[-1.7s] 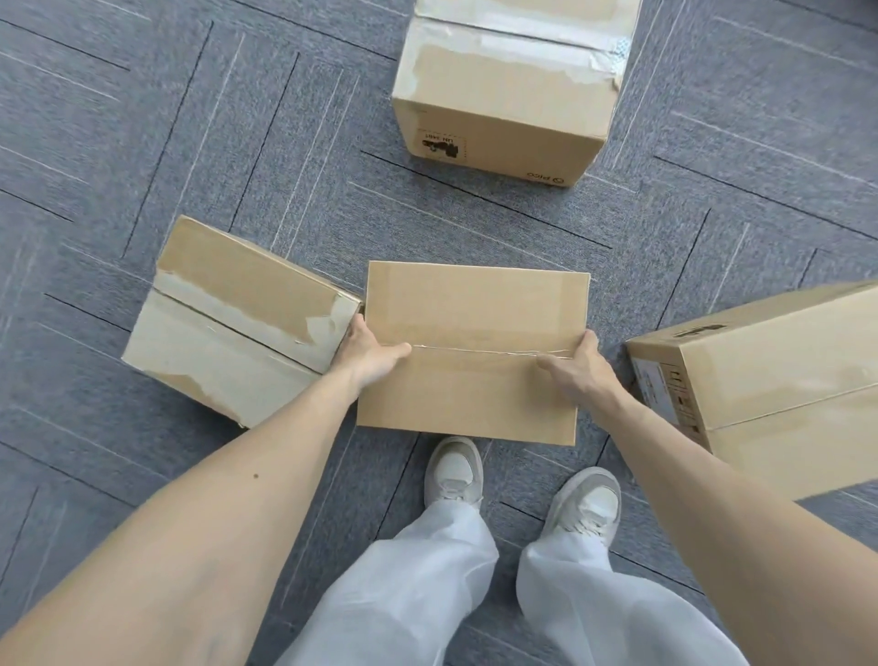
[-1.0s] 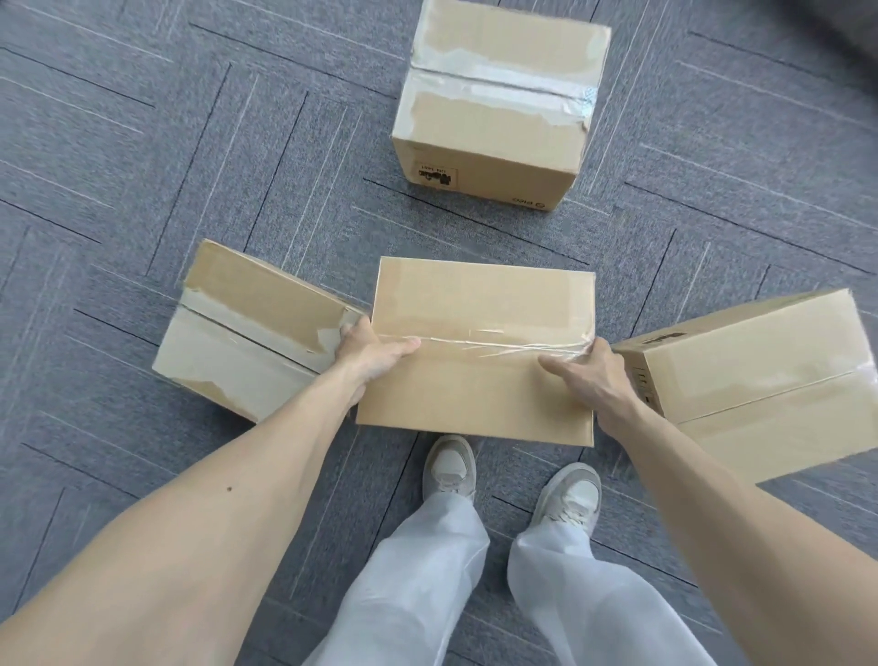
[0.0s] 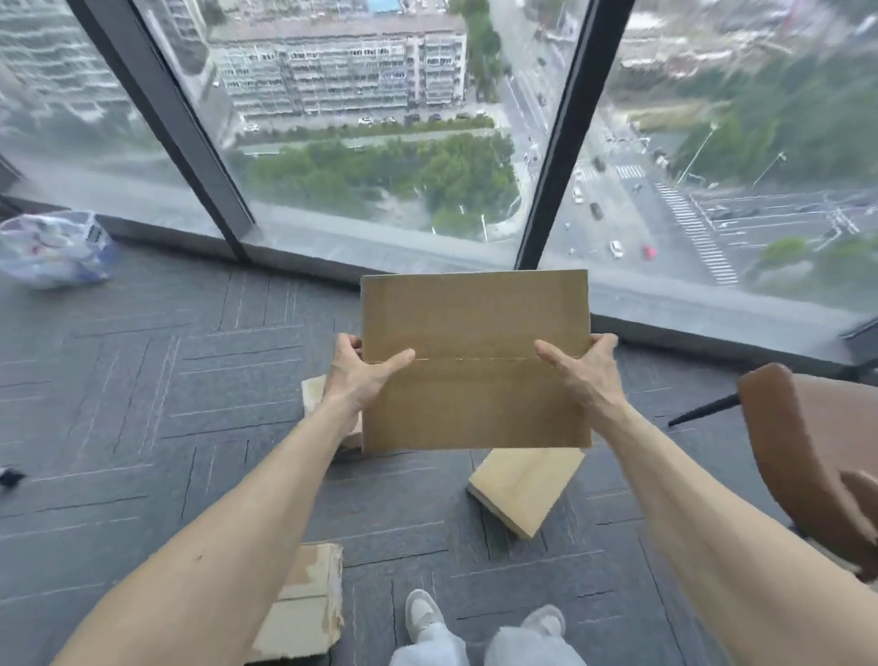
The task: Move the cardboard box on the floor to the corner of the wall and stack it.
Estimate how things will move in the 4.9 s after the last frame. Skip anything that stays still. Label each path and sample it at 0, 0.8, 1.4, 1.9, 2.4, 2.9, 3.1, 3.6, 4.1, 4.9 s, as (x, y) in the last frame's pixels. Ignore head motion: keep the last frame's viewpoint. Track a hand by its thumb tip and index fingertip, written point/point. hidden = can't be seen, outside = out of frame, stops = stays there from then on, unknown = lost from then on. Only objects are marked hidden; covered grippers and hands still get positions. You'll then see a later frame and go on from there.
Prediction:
plain brown cardboard box with clear tape: (475, 360) outside outside outside outside outside outside outside outside outside
left hand: (416, 350)/(368, 342) outside outside outside outside outside outside outside outside outside
right hand: (536, 340)/(584, 340) outside unknown

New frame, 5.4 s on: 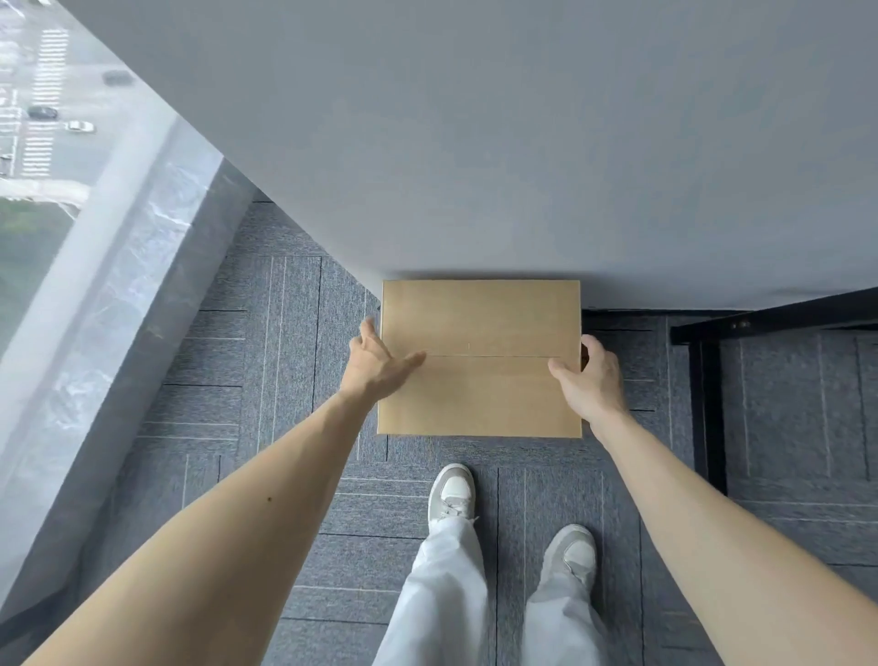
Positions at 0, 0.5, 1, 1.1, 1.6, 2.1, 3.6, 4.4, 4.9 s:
plain brown cardboard box with clear tape: (480, 357) (482, 331) stops
left hand: (427, 355)/(368, 322) (215, 464)/(192, 530) unknown
right hand: (554, 358)/(585, 336) (544, 386)/(533, 404) unknown

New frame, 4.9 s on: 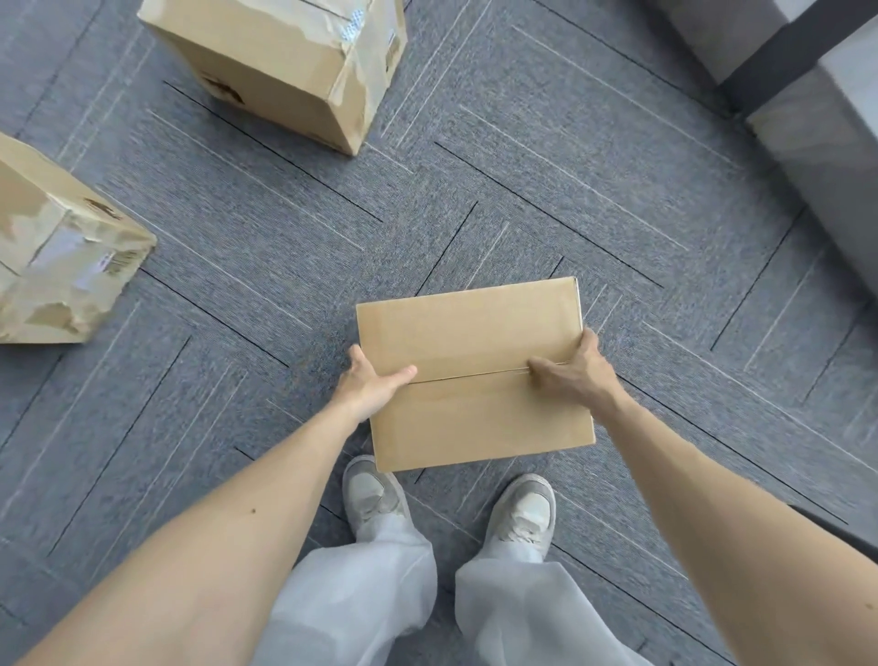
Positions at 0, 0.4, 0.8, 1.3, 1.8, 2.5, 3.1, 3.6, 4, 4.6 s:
plain brown cardboard box with dark seam: (475, 373) (471, 375) (478, 311) hidden hidden hidden hidden hidden hidden hidden
left hand: (417, 367)/(360, 351) (406, 355)/(357, 347) (352, 235)/(233, 197) unknown
right hand: (530, 360)/(577, 340) (529, 369)/(579, 348) (637, 290)/(719, 252) unknown

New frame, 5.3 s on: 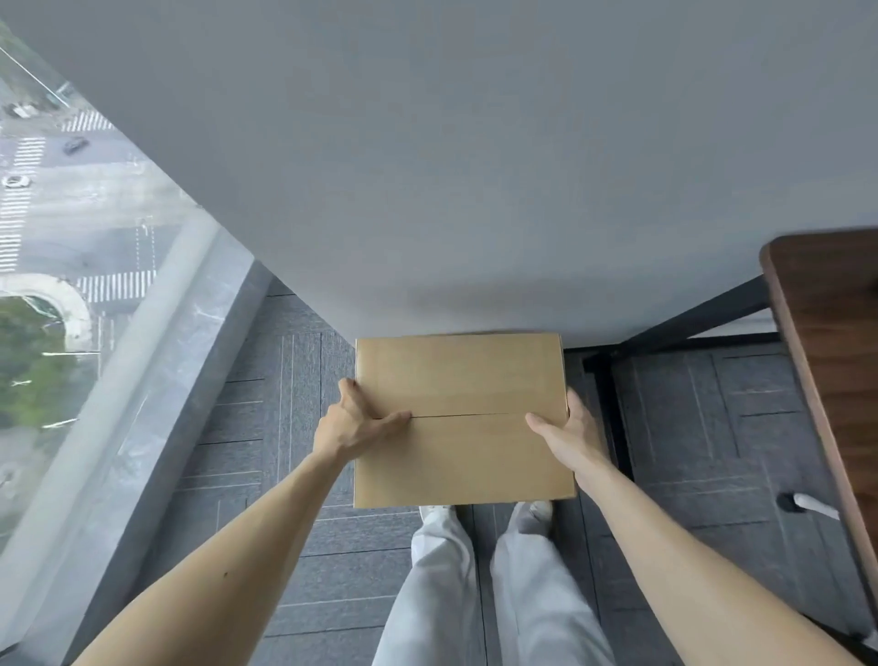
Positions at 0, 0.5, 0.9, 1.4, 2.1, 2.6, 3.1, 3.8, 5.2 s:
plain brown cardboard box with dark seam: (462, 419) (449, 399) (442, 392) (458, 403) stops
left hand: (410, 414)/(356, 392) (408, 383)/(365, 367) (404, 380)/(364, 364) (469, 323)/(457, 305) outside unknown
right hand: (530, 415)/(570, 388) (501, 381)/(534, 362) (497, 374)/(529, 354) (600, 354)/(595, 339) unknown

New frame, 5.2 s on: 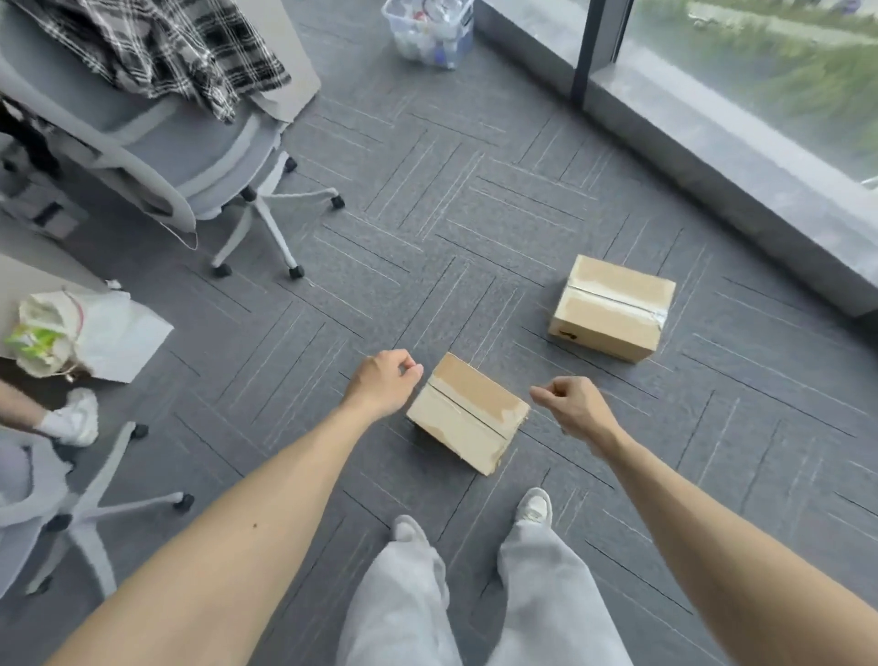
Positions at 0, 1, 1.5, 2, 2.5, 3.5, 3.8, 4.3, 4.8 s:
worn cardboard box with torn pale patches: (468, 412) (469, 413) (469, 411) (484, 394) (592, 441) hidden hidden hidden hidden
left hand: (415, 364)/(410, 378) (443, 386)/(430, 366) (450, 386)/(434, 370) (456, 359)/(443, 325) (544, 367)/(544, 267) unknown
right hand: (531, 390)/(542, 410) (494, 430)/(514, 438) (489, 426)/(507, 433) (521, 425)/(540, 443) (659, 564)/(704, 615) unknown

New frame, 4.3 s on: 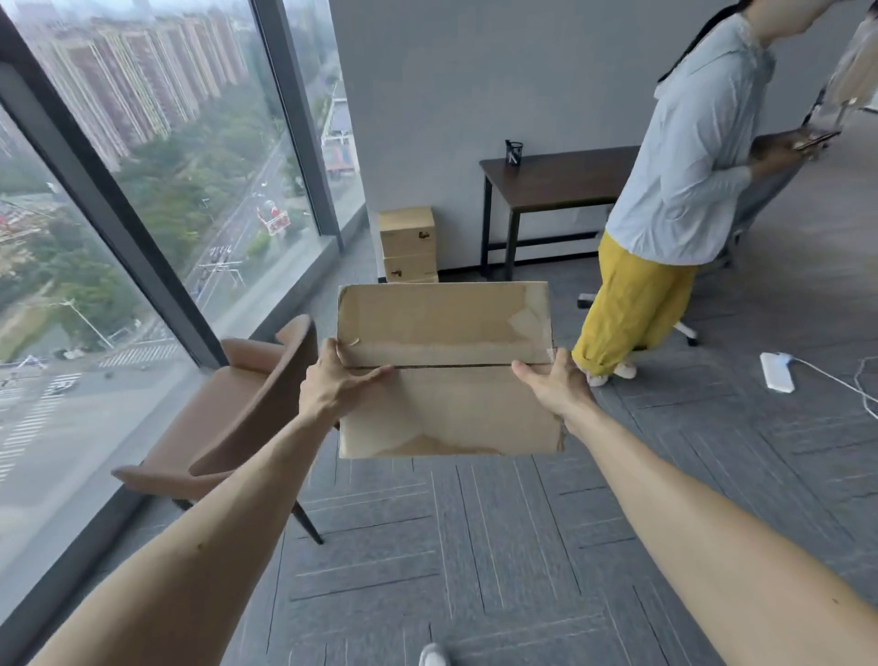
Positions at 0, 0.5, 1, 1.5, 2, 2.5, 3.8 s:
worn cardboard box with torn pale patches: (449, 369) (433, 231) (411, 166) (397, 147) (403, 157) (403, 172) (402, 173)
left hand: (395, 364)/(350, 346) (398, 232)/(373, 225) (385, 170)/(365, 170) (379, 151)/(365, 153) (387, 163)/(373, 166) (387, 179)/(376, 183) (397, 164)/(389, 163)
right hand: (519, 359)/(550, 357) (480, 233)/(509, 236) (442, 170)/(459, 175) (423, 154)/(436, 160) (424, 163)/(435, 169) (423, 176)/(434, 181) (423, 161)/(430, 164)

